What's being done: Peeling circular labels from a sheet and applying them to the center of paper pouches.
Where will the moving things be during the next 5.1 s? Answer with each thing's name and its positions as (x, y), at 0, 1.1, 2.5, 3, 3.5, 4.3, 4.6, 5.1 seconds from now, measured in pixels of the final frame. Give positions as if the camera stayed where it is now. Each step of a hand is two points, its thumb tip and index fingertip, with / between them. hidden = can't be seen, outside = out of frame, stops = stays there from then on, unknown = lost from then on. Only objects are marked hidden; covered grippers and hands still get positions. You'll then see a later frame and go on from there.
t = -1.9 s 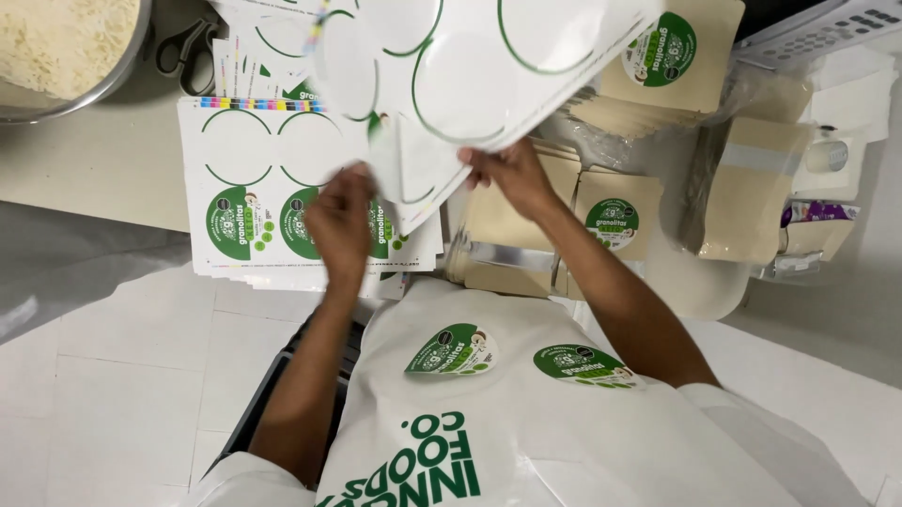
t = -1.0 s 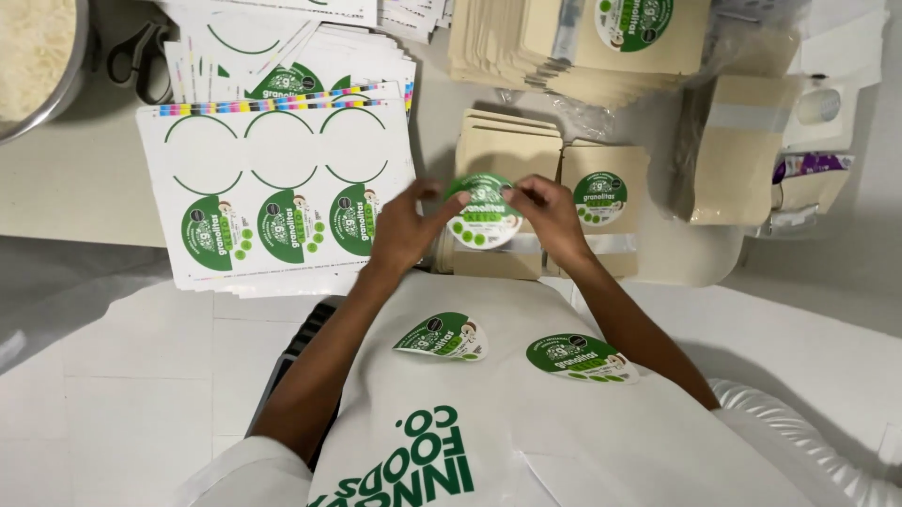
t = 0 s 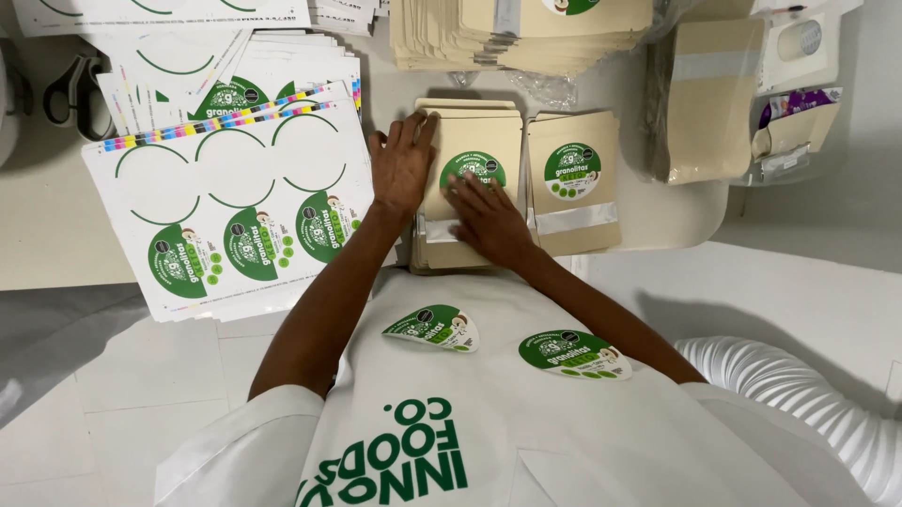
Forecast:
round green label: (472, 179) (568, 173) (568, 173) hidden hidden hidden hidden hidden
round green label: (433, 330) (464, 223) (508, 178) (575, 182) (576, 180) (576, 180) (576, 180) hidden
round green label: (574, 355) (574, 355) (574, 355) (564, 337) (479, 195) (467, 174) (465, 177) (571, 170)
kraft paper pouch: (472, 190) (574, 188) (574, 188) hidden hidden hidden hidden hidden
kraft paper pouch: hidden (467, 171) (511, 187) (574, 192) (579, 191) (579, 191) (579, 191) hidden
kraft paper pouch: hidden hidden hidden (451, 170) (451, 170) (463, 181) (464, 186) (569, 181)
left hand: (426, 145)/(433, 117) (465, 212)/(437, 143) (466, 180)/(449, 154) (558, 297)/(561, 287) (468, 187)/(431, 177) (431, 158)/(428, 135) (424, 131)/(429, 117) (374, 278)/(374, 216)
right hand: (448, 227)/(443, 191) (471, 215)/(483, 214) (549, 170)/(552, 168) (610, 174)/(618, 173) (495, 186)/(501, 183) (490, 163)/(513, 164) (494, 164)/(524, 155) (617, 162)/(640, 151)

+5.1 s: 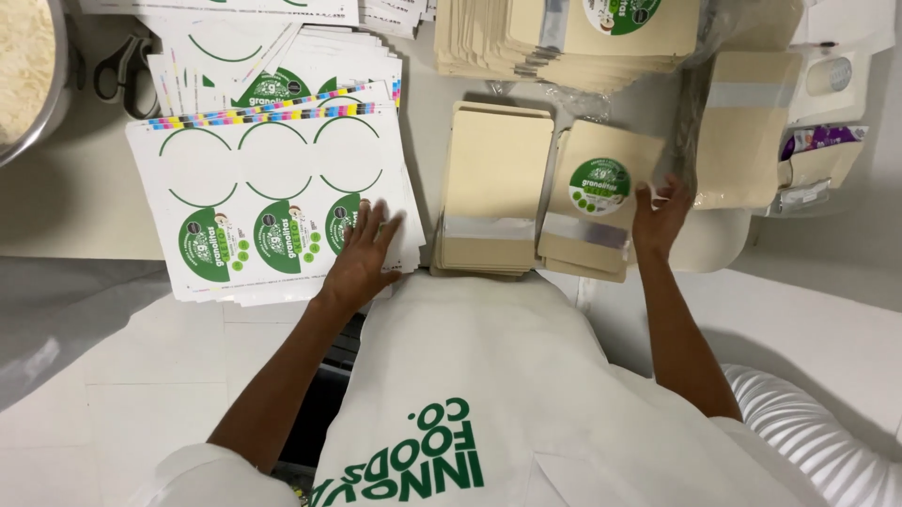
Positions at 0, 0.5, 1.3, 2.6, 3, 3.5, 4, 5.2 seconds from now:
white label sheet: (275, 197) (335, 203) (371, 184) (409, 143) (391, 166) (395, 41) outside outside
round green label: (347, 225) (406, 213) (395, 186) (595, 365) stops
round green label: (287, 235) (350, 237) (314, 232) (468, 321) (458, 335) stops
round green label: (213, 245) (284, 258) (262, 247) (393, 230) (389, 245) (321, 157) (276, 165) (503, 179)
left hand: (398, 275)/(404, 215) (441, 246)/(430, 219) (348, 198)/(359, 192) (424, 376)/(450, 359) (409, 246)/(403, 232) (323, 195)/(328, 194) (257, 223)/(240, 201) (475, 169)/(467, 164)
right hand: (646, 183)/(670, 174) (446, 223)/(434, 210) (475, 220)/(466, 202) (475, 219)/(471, 204) (417, 234)/(415, 220) (393, 163)/(383, 136) (328, 60)/(334, 118) (527, 167)/(538, 173)

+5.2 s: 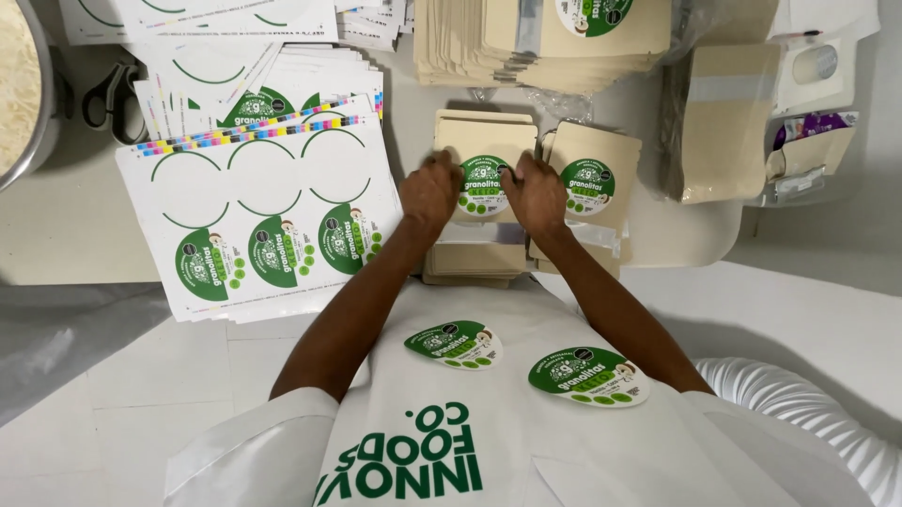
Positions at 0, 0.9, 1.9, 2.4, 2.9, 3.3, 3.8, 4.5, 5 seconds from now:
round green label: (589, 377) (589, 377) (589, 377) (589, 377) (589, 377) (589, 377) (514, 240) (483, 177) (483, 182)
round green label: (454, 345) (454, 345) (483, 190) (479, 187) (516, 180) (593, 185) stops
round green label: (483, 186) (563, 177) (596, 184) (596, 184) (596, 184) hidden hidden hidden hidden
kraft paper pouch: (482, 194) (566, 185) (602, 190) (602, 190) (602, 190) hidden hidden hidden hidden
kraft paper pouch: hidden (480, 189) (480, 189) (484, 194) (518, 188) (590, 197) stops
kraft paper pouch: hidden hidden hidden hidden hidden (493, 158) (493, 158) (481, 184) (482, 189)
left hand: (457, 178)/(449, 173) (475, 290)/(472, 300) (454, 176)/(446, 183) (452, 164)/(447, 117) (510, 172)/(472, 145) (578, 325)/(570, 332) (519, 202)/(518, 192) (465, 170)/(450, 169) (472, 161)/(457, 115)
right hand: (508, 173)/(519, 178) (595, 196)/(601, 184) (513, 183)/(515, 187) (508, 179)/(522, 186) (544, 174)/(548, 180) (622, 184)/(627, 182) (528, 220)/(524, 205) (505, 175)/(512, 176) (514, 172)/(532, 175)

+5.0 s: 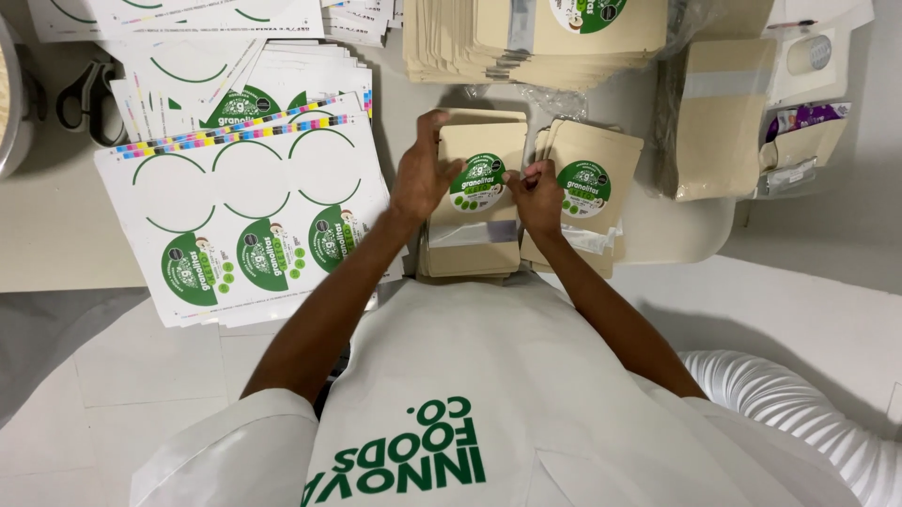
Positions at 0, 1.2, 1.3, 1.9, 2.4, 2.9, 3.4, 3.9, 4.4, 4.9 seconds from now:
white label sheet: (247, 215) (309, 211) (322, 210) (342, 200) (387, 175) (389, 167) (416, 143) (424, 92) (297, 57) (224, 48)
round green label: (478, 184) (576, 181) stops
round green label: (335, 237) (386, 220) (392, 217) (389, 210) (582, 390) (575, 364) stops
round green label: (271, 253) (331, 246) (340, 244) (343, 221) (409, 204) (402, 203) (469, 337) (449, 333) stops
round green label: (197, 268) (255, 276) (262, 273) (277, 271) (343, 264) (345, 279) (368, 247) (338, 216) (199, 208) (442, 219)
kraft paper pouch: (476, 196) (575, 197) stops
left hand: (466, 164)/(450, 117) (409, 253)/(398, 229) (399, 247)/(400, 233) (351, 224)/(356, 221) (517, 460)/(569, 404) (402, 249)/(402, 239) (428, 415)/(443, 395) (342, 250)/(350, 238) (191, 225)/(209, 211) (426, 248)/(422, 186)
right hand: (509, 171)/(528, 174) (409, 239)/(393, 221) (408, 245)/(394, 229) (443, 237)/(433, 228) (447, 216)/(440, 210) (426, 236)/(420, 226) (443, 237)/(442, 208) (397, 226)/(380, 197) (323, 69)/(331, 81) (467, 190)/(470, 195)

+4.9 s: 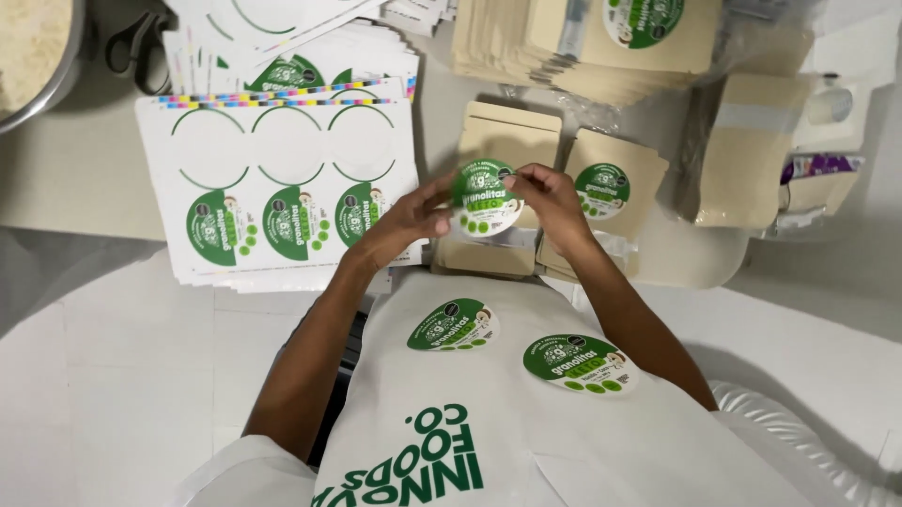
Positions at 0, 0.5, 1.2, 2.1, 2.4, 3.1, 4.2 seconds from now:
round green label: (452, 327) (452, 327) (452, 327) (463, 322) (504, 229) (502, 174) (612, 199)
round green label: (486, 197) (518, 184) (518, 177) (614, 194) (614, 194) (614, 194) hidden
kraft paper pouch: (500, 183) (505, 191) (509, 192) (620, 203) (620, 203) (620, 203) hidden
kraft paper pouch: hidden hidden hidden (518, 174) (518, 174) (511, 181) (614, 206)
left hand: (463, 227)/(461, 170) (493, 164)/(479, 169) (473, 143)/(479, 119) (461, 239)/(458, 230) (465, 178)/(473, 219) (481, 150)/(463, 124) (608, 358)/(590, 337)
right hand: (503, 179)/(504, 186) (533, 177)/(535, 181) (479, 232)/(474, 201) (470, 284)/(474, 289) (535, 197)/(530, 200) (538, 151)/(548, 148) (637, 216)/(652, 212)

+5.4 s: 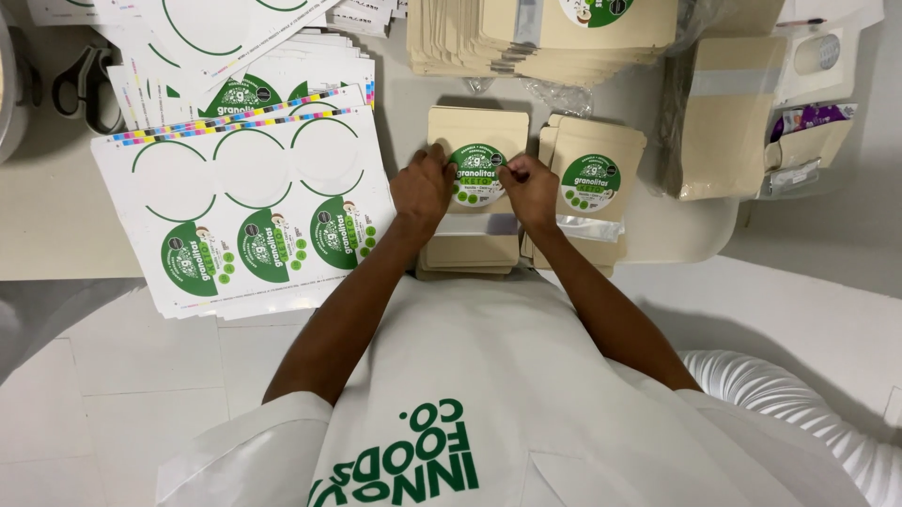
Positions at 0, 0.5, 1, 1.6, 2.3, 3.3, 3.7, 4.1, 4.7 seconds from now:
white label sheet: (247, 206) (247, 206) (247, 206) (307, 213) (377, 169) (400, 145) (422, 146) (327, 78) (171, 84)
round green label: (476, 176) (476, 178) (553, 170) (559, 196) stops
round green label: (342, 231) (342, 231) (342, 231) (382, 220) (329, 195) (527, 379) stops
round green label: (271, 245) (271, 245) (271, 245) (321, 249) (399, 224) (397, 276) (426, 371) stops
round green label: (197, 258) (197, 258) (197, 258) (256, 270) (352, 262) (385, 244) (370, 212) (250, 167) (403, 180)
kraft paper pouch: (475, 186) (476, 190) (554, 182) (560, 211) stops
left hand: (453, 167)/(441, 167) (445, 138)/(442, 120) (439, 241)/(434, 214) (429, 265)/(427, 247) (321, 232)/(327, 252) (375, 318)/(381, 324) (390, 258)/(381, 236) (192, 214)/(205, 206) (379, 237)/(365, 196)
right hand: (499, 167)/(504, 168) (507, 167)/(538, 162) (585, 157)/(599, 155) (424, 237)/(410, 226) (513, 196)/(509, 179) (488, 211)/(483, 184) (419, 238)/(411, 204) (366, 139)/(371, 105) (418, 159)/(422, 168)

